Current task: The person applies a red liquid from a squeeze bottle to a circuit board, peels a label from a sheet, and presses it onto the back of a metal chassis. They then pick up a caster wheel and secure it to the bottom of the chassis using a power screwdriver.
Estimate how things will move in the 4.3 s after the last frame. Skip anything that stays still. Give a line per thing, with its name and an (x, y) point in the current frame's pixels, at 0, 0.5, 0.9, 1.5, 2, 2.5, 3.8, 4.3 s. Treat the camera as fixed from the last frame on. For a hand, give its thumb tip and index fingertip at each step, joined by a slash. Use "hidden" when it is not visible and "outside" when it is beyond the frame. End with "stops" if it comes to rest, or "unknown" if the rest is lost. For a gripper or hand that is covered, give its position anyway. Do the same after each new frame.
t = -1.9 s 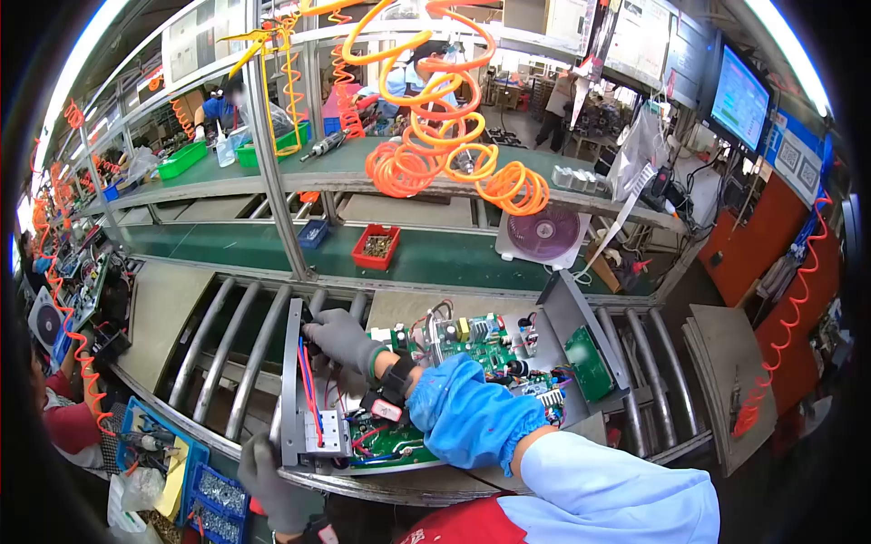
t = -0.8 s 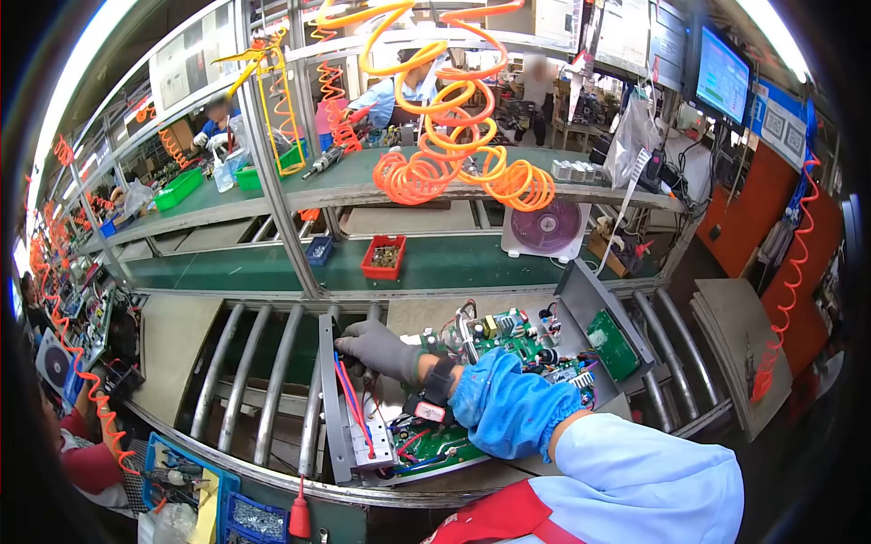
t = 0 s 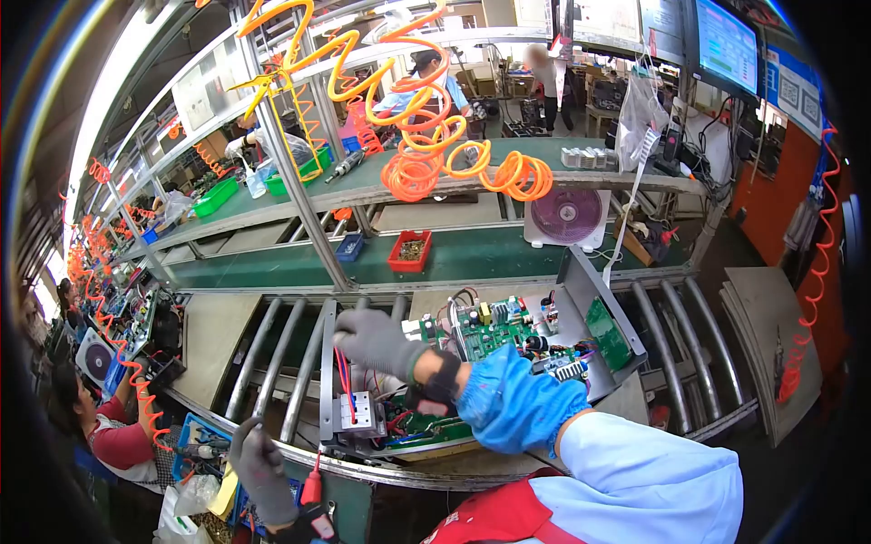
left hand: (257, 434)/(260, 422) (311, 401)/(308, 387) (287, 410)/(289, 398) (311, 403)/(320, 387) (300, 402)/(312, 388) (304, 396)/(317, 391) (301, 390)/(301, 384) (329, 397)/(326, 371)
right hand: (333, 346)/(337, 344) (317, 382)/(317, 393) (346, 348)/(349, 351) (345, 344)/(348, 341) (344, 340)/(345, 346) (343, 344)/(350, 346) (341, 337)/(346, 340) (339, 389)/(344, 394)

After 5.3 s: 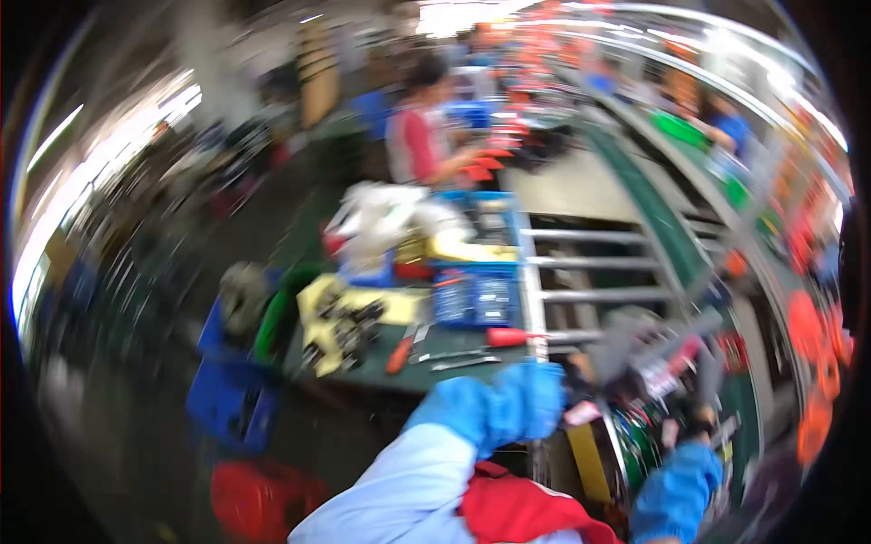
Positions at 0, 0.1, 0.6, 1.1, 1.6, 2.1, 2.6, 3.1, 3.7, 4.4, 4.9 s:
left hand: (650, 324)/(658, 327) (652, 318)/(658, 320) (652, 321)/(660, 316) (651, 321)/(659, 317) (653, 321)/(659, 321) (654, 323)/(660, 318) (655, 323)/(659, 318) (706, 323)/(714, 321) (689, 337)/(690, 323) (672, 340)/(672, 330) (662, 337)/(660, 340)
right hand: (699, 341)/(695, 334) (696, 343)/(693, 337) (708, 335)/(700, 333) (707, 332)/(700, 328) (708, 335)/(700, 336) (702, 337)/(693, 340) (704, 337)/(695, 341) (728, 338)/(714, 335) (732, 342)/(725, 342) (702, 336)/(699, 337) (706, 333)/(698, 335)

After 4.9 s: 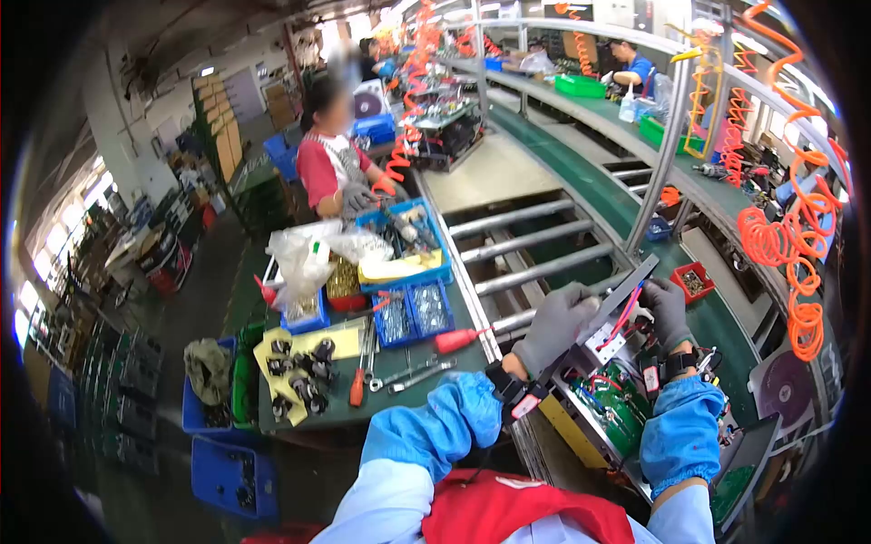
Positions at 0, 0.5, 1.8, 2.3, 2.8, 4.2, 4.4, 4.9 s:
silver pneumatic screwdriver: hidden hidden (763, 351) (758, 299) (727, 336) (692, 318) stops
left hand: (593, 303)/(594, 304) (389, 317)/(390, 316) (618, 313)/(628, 292) (630, 318)/(639, 288) (696, 328)/(717, 300) (644, 290)/(627, 272) (643, 289)/(626, 271) (640, 297)/(627, 274)
right hand: (647, 280)/(640, 284) (648, 282)/(641, 285) (768, 302)/(770, 300) (772, 335)/(779, 303) (723, 374)/(740, 304) (700, 349)/(700, 303) (701, 348)/(701, 304) (704, 355)/(703, 306)

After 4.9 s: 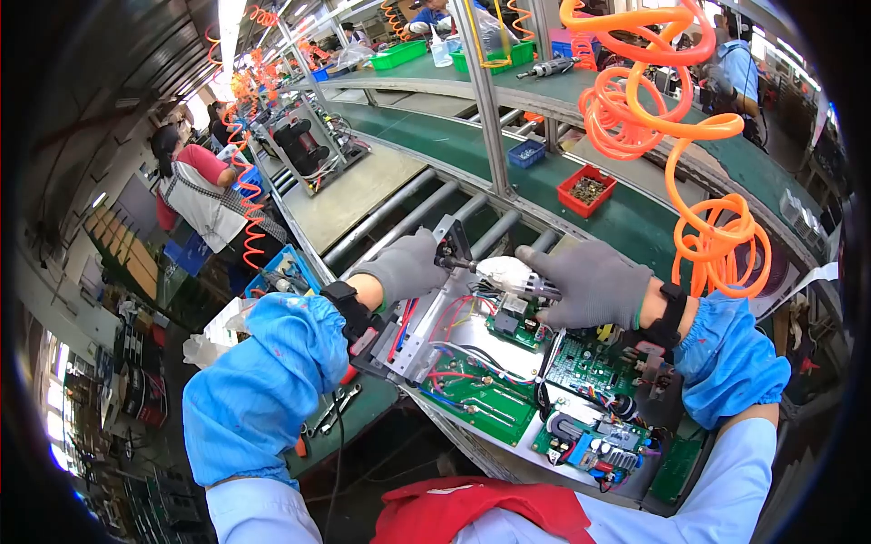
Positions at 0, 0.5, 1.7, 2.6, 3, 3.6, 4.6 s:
red squeeze bottle: (348, 374) (348, 374) (348, 374) (348, 374) (348, 374) (358, 362) (479, 322)
silver pneumatic screwdriver: (517, 277) (504, 284) (506, 288) (603, 211) hidden hidden (687, 128)
left hand: (441, 276)/(421, 255) (441, 273)/(420, 253) (426, 288)/(416, 260) (397, 308)/(401, 282) (347, 392)/(347, 396) (354, 373)/(346, 364) (466, 320)/(494, 328)
right hand: (552, 315)/(533, 249) (541, 322)/(524, 253) (545, 322)/(526, 258) (629, 259)/(630, 206) (691, 164)/(693, 148) (565, 253)/(554, 223) (472, 300)/(489, 325)

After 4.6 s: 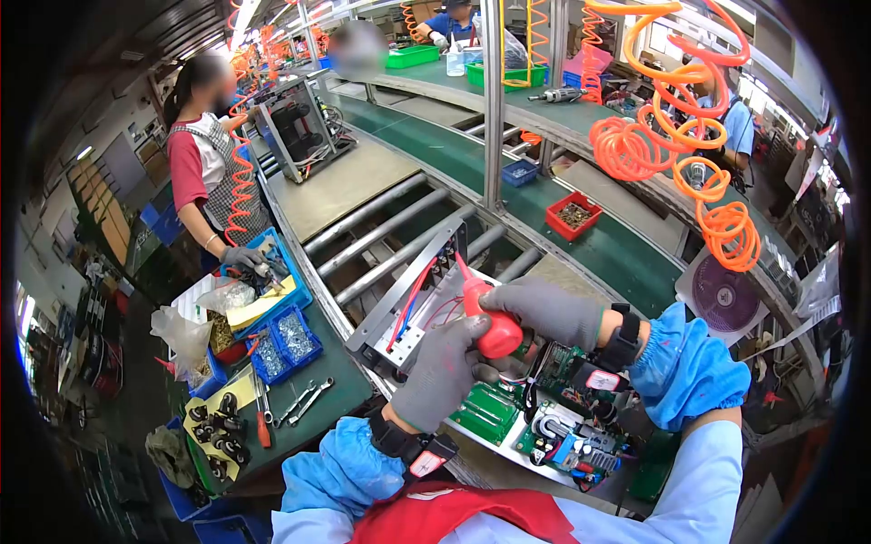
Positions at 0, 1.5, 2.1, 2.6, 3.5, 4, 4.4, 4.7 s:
red squeeze bottle: (490, 321) (483, 333) (468, 400) (306, 352) (322, 360) stops
left hand: (482, 317)/(503, 328) (469, 334)/(497, 341) (454, 425)/(484, 383) (308, 362)/(298, 353) (447, 317)/(409, 292) (460, 311)/(431, 277) (453, 311)/(435, 276) (451, 308)/(440, 272)
right hand: (487, 299)/(497, 325) (478, 315)/(492, 332) (477, 363)/(498, 370) (467, 244)/(474, 255) (457, 214)/(448, 239) (437, 268)/(466, 239) (445, 252)/(464, 241) (452, 245)/(446, 245)

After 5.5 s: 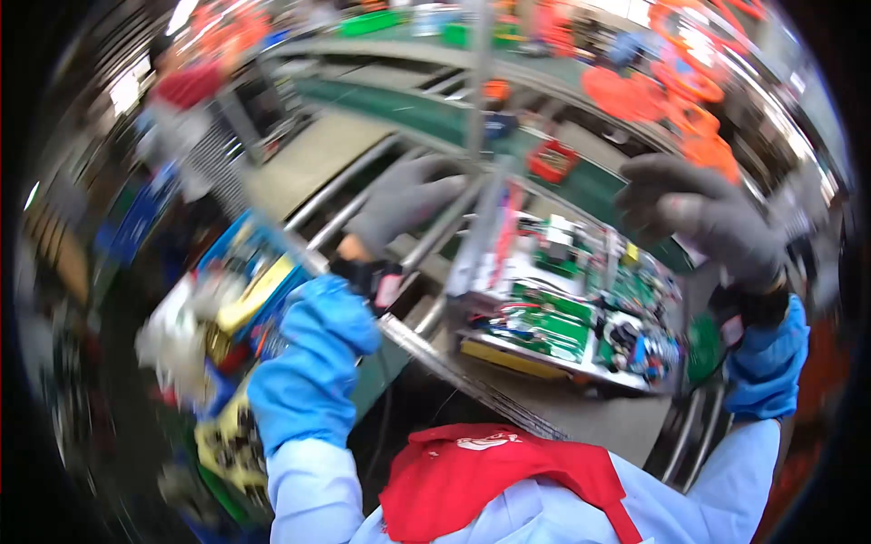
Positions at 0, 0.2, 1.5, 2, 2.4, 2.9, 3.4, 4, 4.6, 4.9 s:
metal chassis with circuit boards: (578, 299) (582, 294) (635, 293) (631, 300) (637, 299) stops
red squeeze bottle: (348, 337) (348, 337) (348, 337) (348, 337) (348, 337) (380, 315) (763, 291) (712, 231) stops
left hand: (465, 186)/(466, 173) (511, 184)/(513, 167) (580, 328)/(567, 327) (503, 354)/(498, 351) (359, 340)/(351, 336) (394, 324)/(383, 312) (729, 353)/(723, 309) (659, 349)/(661, 337) stops
right hand: (671, 208)/(627, 176) (668, 344)/(676, 312) (686, 262)/(693, 254) (655, 371)/(650, 362) (623, 430)/(620, 410) (703, 376)/(699, 369) (778, 302)/(755, 273) (712, 239)/(717, 224) stops

